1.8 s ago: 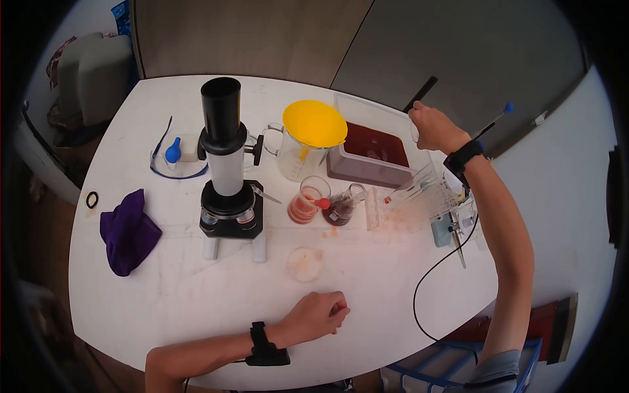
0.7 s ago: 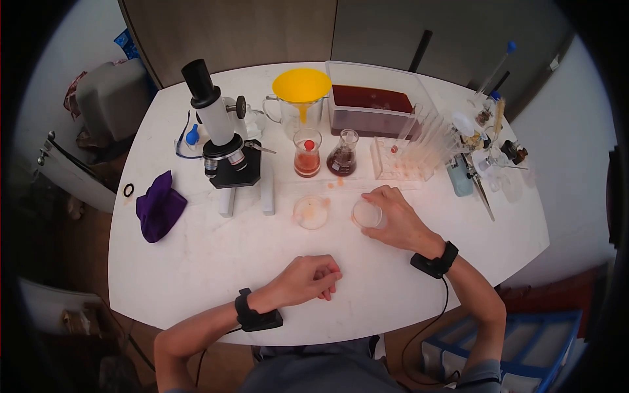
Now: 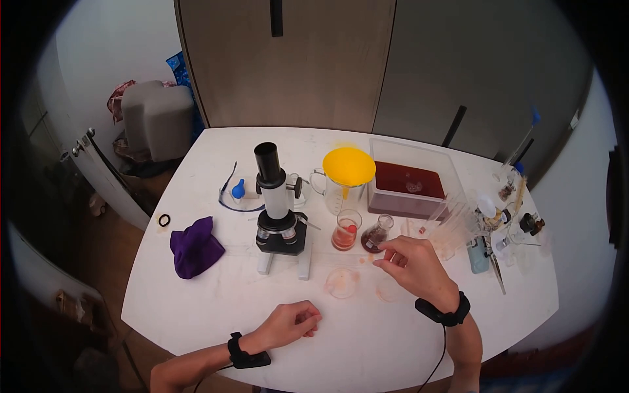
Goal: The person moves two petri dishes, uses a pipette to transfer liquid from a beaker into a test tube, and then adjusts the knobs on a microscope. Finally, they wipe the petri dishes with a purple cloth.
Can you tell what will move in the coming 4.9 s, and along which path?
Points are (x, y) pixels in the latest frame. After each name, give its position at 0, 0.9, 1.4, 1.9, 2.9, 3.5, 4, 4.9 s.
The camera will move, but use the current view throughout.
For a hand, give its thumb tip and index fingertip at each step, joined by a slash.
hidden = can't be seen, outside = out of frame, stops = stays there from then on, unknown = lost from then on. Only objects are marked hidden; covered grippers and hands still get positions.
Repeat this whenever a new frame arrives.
left hand: (320, 319)/(317, 322) (329, 302)/(321, 277) (326, 296)/(319, 280) (327, 289)/(318, 278) (341, 284)/(343, 271) (335, 290)/(339, 276) (342, 297)/(347, 273) (338, 291)/(339, 270)
right hand: (376, 265)/(379, 249) (360, 237)/(358, 226) (388, 308)/(388, 276) (387, 305)/(385, 275) (388, 296)/(393, 289) (387, 295)/(390, 289) (387, 295)/(391, 289) (389, 298)/(385, 276)

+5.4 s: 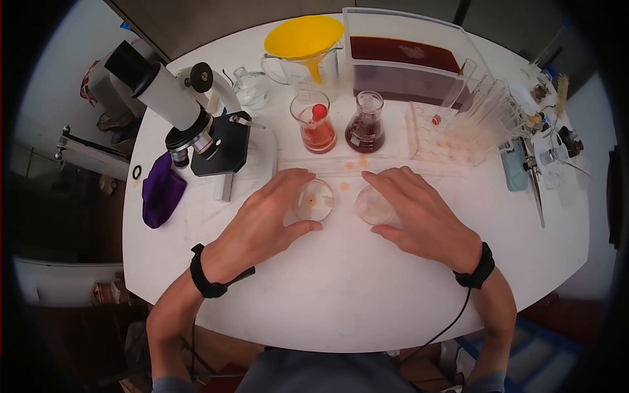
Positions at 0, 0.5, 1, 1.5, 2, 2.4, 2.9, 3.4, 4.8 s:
left hand: (311, 225)/(313, 178) (316, 223)/(317, 181) (312, 217)/(313, 189) (318, 226)/(322, 173) (364, 305)/(352, 295) (371, 301)/(359, 293) (368, 299)/(357, 291) unknown
right hand: (383, 227)/(373, 177) (379, 224)/(376, 192) (380, 217)/(382, 197) (384, 229)/(371, 173) (382, 221)/(375, 180) (365, 214)/(360, 187) (323, 212)/(317, 191) (323, 211)/(321, 191) (379, 210)/(376, 196)

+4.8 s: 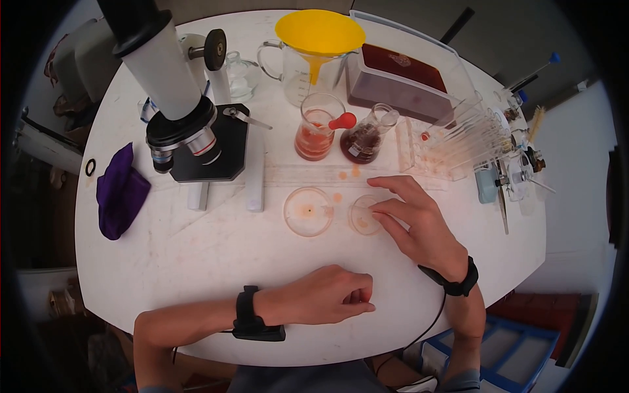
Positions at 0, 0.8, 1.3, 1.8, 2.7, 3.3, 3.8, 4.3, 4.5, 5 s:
right hand: (378, 223)/(377, 209) (380, 226)/(379, 205) (384, 232)/(378, 211) (390, 230)/(378, 214) (379, 228)/(377, 209) (383, 228)/(380, 208) (382, 230)/(375, 206) (357, 227)/(350, 205) (324, 225)/(311, 208) (320, 208)/(312, 201)

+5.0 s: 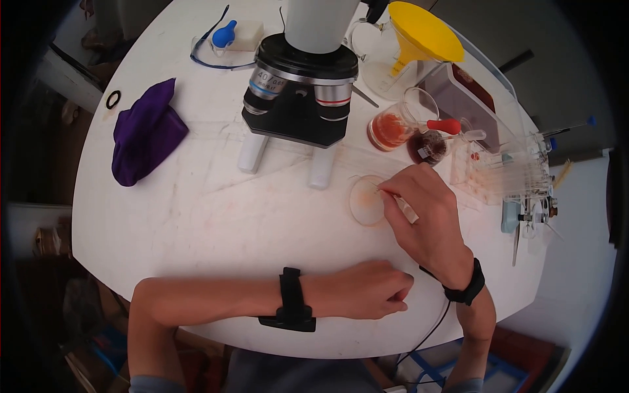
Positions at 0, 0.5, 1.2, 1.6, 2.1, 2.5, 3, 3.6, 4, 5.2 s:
clear plastic pipette: (456, 139) (456, 139) (456, 139) (456, 139) (456, 139) (456, 139) (456, 139) (467, 135) (504, 144) (503, 159)
right hand: (389, 201)/(387, 192) (389, 218)/(385, 197) (381, 214)/(389, 195) (383, 216)/(387, 193) (382, 217)/(385, 193) (381, 217)/(384, 193) (475, 186)/(481, 190) (486, 142)/(491, 128) (532, 163)/(530, 151) (532, 183)/(528, 168)

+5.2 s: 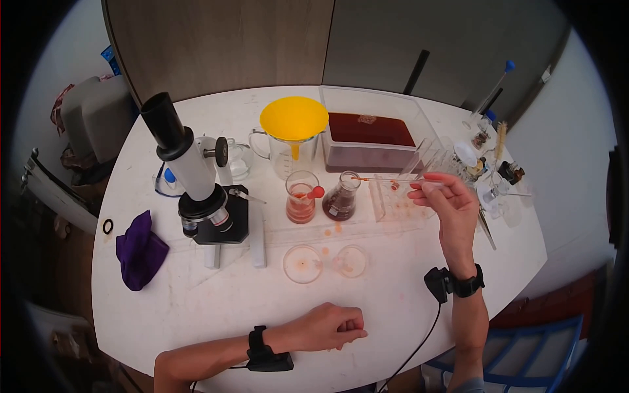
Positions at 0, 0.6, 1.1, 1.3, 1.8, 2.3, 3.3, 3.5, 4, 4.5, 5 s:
glass dropper with red bulb: (310, 195) (310, 195) (310, 195) (310, 195) (310, 195) (310, 195) (347, 192) (364, 191) (347, 257) (346, 258) (359, 241)
clear plastic pipette: (398, 181) (409, 231) (397, 258) (404, 245) (376, 178) (340, 192) stops
right hand: (430, 185)/(424, 174) (444, 231)/(437, 222) (425, 256)/(421, 248) (438, 243)/(433, 234) (396, 179)/(396, 168) (333, 211)/(337, 178) (353, 200)/(352, 185) (375, 201)/(373, 185) (362, 262)/(357, 249) (360, 264)/(354, 252) (371, 248)/(368, 232)

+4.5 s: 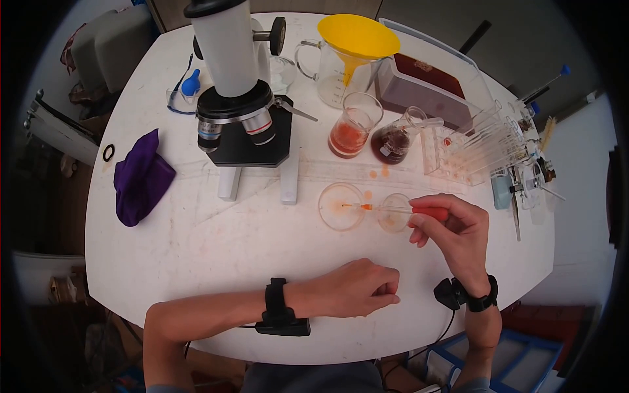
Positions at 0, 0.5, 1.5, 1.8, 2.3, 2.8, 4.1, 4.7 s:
glass dropper with red bulb: (398, 209) (424, 191) (370, 123) stops
clear plastic pipette: (416, 126) (416, 126) (416, 126) (433, 119) (461, 127) (470, 179) (436, 116) hidden
right hand: (415, 219)/(411, 203) (441, 202)/(440, 181) (431, 140)/(439, 117) (443, 126)/(442, 113) (489, 143)/(486, 130) (507, 190)/(496, 180) (453, 121)/(454, 115) (372, 135)/(372, 111)

